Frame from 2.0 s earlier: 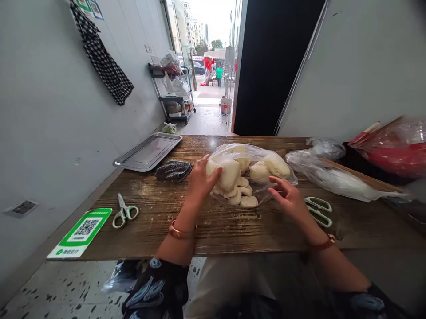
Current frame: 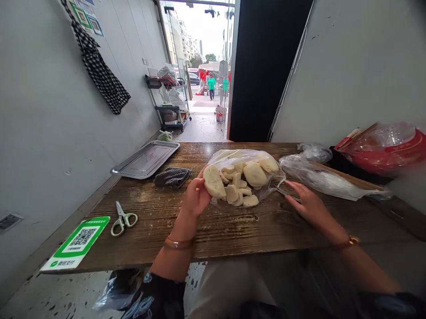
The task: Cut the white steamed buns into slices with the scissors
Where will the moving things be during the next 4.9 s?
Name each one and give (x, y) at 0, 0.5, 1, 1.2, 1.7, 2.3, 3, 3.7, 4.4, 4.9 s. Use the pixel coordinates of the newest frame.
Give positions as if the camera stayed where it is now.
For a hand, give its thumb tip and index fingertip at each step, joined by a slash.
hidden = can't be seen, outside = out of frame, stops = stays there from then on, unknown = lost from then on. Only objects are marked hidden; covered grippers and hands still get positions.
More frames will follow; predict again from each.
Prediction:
large green-handled scissors: (290, 195) (301, 205) (330, 205) (323, 188) (254, 162) (264, 176) (269, 181) (275, 190) (259, 205) (254, 203)
white steamed bun: (214, 182) (237, 185) (235, 177) (233, 178) (224, 176) (226, 176) (232, 177) (234, 183) (235, 187) (235, 189)
left hand: (205, 178)/(214, 167) (237, 185)/(237, 175) (239, 176)/(234, 163) (237, 178)/(234, 168) (228, 174)/(223, 165) (230, 176)/(224, 170) (238, 180)/(225, 163) (238, 181)/(232, 168) (238, 184)/(240, 182) (241, 185)/(242, 184)
right hand: (287, 194)/(283, 181) (302, 210)/(298, 202) (325, 216)/(320, 206) (315, 207)/(303, 194) (255, 190)/(248, 169) (263, 203)/(249, 179) (263, 211)/(249, 182) (265, 206)/(256, 191) (271, 215)/(262, 194) (266, 209)/(259, 192)

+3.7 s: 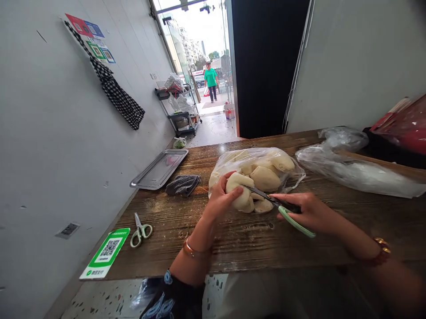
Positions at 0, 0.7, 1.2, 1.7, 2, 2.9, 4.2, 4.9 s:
large green-handled scissors: (281, 206) (286, 213) (283, 210) (291, 210) (288, 211) (281, 208) (290, 203) (286, 211)
white steamed bun: (240, 191) (240, 196) (241, 198) (242, 197) (242, 196) (246, 197) (231, 187) (239, 191)
left hand: (243, 189)/(237, 173) (243, 193)/(247, 189) (246, 194)/(250, 190) (242, 194)/(249, 188) (242, 193)/(248, 188) (246, 193)/(250, 190) (222, 174)/(234, 174) (245, 193)/(241, 181)
right hand: (278, 215)/(267, 197) (287, 226)/(275, 200) (280, 219)/(272, 198) (286, 216)/(279, 198) (288, 226)/(276, 196) (279, 221)/(270, 198) (283, 212)/(275, 195) (283, 236)/(271, 194)

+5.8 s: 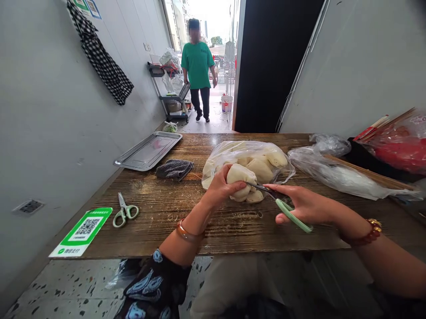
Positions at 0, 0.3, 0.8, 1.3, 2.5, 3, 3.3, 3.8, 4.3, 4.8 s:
large green-handled scissors: (278, 200) (278, 199) (283, 204) (277, 200) (273, 201) (273, 200) (268, 198) (266, 192) (274, 195) (284, 202)
white steamed bun: (240, 181) (239, 181) (242, 181) (244, 182) (245, 182) (244, 183) (245, 184) (242, 182) (230, 175) (237, 175)
left hand: (247, 185)/(240, 170) (246, 183)/(240, 171) (244, 182)/(247, 174) (250, 186)/(250, 177) (247, 180)/(248, 178) (246, 179)/(247, 177) (247, 181)/(248, 178) (246, 180)/(244, 179) (229, 167)/(234, 163) (239, 177)/(237, 165)
right hand: (273, 222)/(261, 188) (274, 208)/(266, 191) (278, 214)/(269, 191) (271, 219)/(261, 185) (266, 214)/(258, 184) (266, 209)/(261, 191) (261, 211)/(256, 185) (257, 200)/(251, 192) (266, 202)/(264, 191) (277, 219)/(269, 183)

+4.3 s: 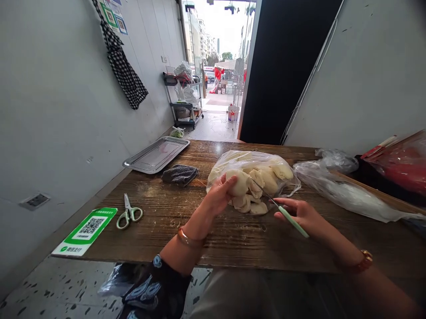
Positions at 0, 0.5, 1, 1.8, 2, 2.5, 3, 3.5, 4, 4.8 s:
large green-handled scissors: (280, 208) (291, 216) (286, 213) (287, 211) (286, 210) (284, 211) (281, 210) (284, 213) (275, 210) hidden
white steamed bun: (237, 183) (245, 184) (247, 185) (247, 186) (247, 186) (249, 185) (249, 187) stops
left hand: (237, 176)/(241, 172) (247, 187)/(245, 174) (249, 189)/(245, 173) (252, 193)/(246, 173) (248, 188)/(248, 176) (249, 189)/(250, 184) (253, 191)/(250, 189) (250, 186)/(251, 185) (251, 191)/(251, 189) (249, 190)/(246, 194)
right hand: (273, 214)/(270, 202) (284, 233)/(275, 195) (279, 234)/(269, 194) (280, 221)/(272, 202) (279, 219)/(271, 202) (277, 228)/(268, 195) (272, 222)/(267, 197) (275, 223)/(270, 200) (266, 222)/(262, 196) unknown

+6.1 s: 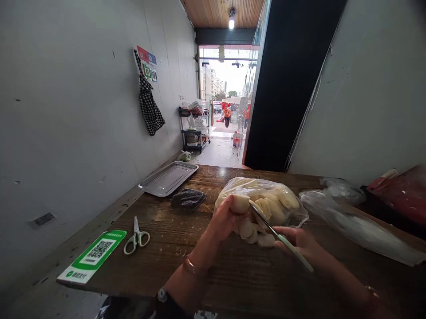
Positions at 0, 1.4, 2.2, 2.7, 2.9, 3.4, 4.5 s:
large green-handled scissors: (278, 236) (286, 232) (290, 233) (289, 233) (287, 232) (288, 234) (291, 235)
white steamed bun: (240, 204) (240, 202) (245, 204) (247, 205) (248, 205) (249, 207) (251, 207)
left hand: (234, 194)/(241, 193) (243, 203)/(242, 194) (247, 207)/(246, 196) (249, 208)/(247, 196) (250, 209)/(248, 198) (252, 213)/(249, 200) (250, 209)/(254, 205)
right hand: (272, 241)/(263, 236) (281, 241)/(276, 223) (285, 251)/(278, 214) (286, 255)/(274, 215) (286, 256)/(273, 215) (285, 257)/(271, 217) (284, 246)/(276, 225)

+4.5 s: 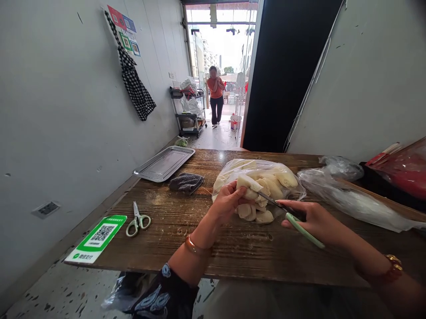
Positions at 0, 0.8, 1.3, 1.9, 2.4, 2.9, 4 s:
large green-handled scissors: (288, 212) (285, 216) (286, 219) (288, 220) (283, 215) (279, 214) (275, 212)
white steamed bun: (248, 187) (251, 191) (253, 191) (254, 193) (255, 193) (256, 195) (254, 196)
left hand: (247, 189)/(251, 185) (252, 193)/(253, 192) (250, 191)/(252, 190) (254, 193)/(254, 191) (254, 193)/(255, 192) (256, 194)/(255, 195) (253, 195)/(253, 197)
right hand: (281, 222)/(273, 203) (278, 225)/(271, 206) (280, 227)/(273, 209) (280, 234)/(271, 206) (276, 228)/(269, 203) (272, 224)/(266, 204) (268, 220)/(264, 203)

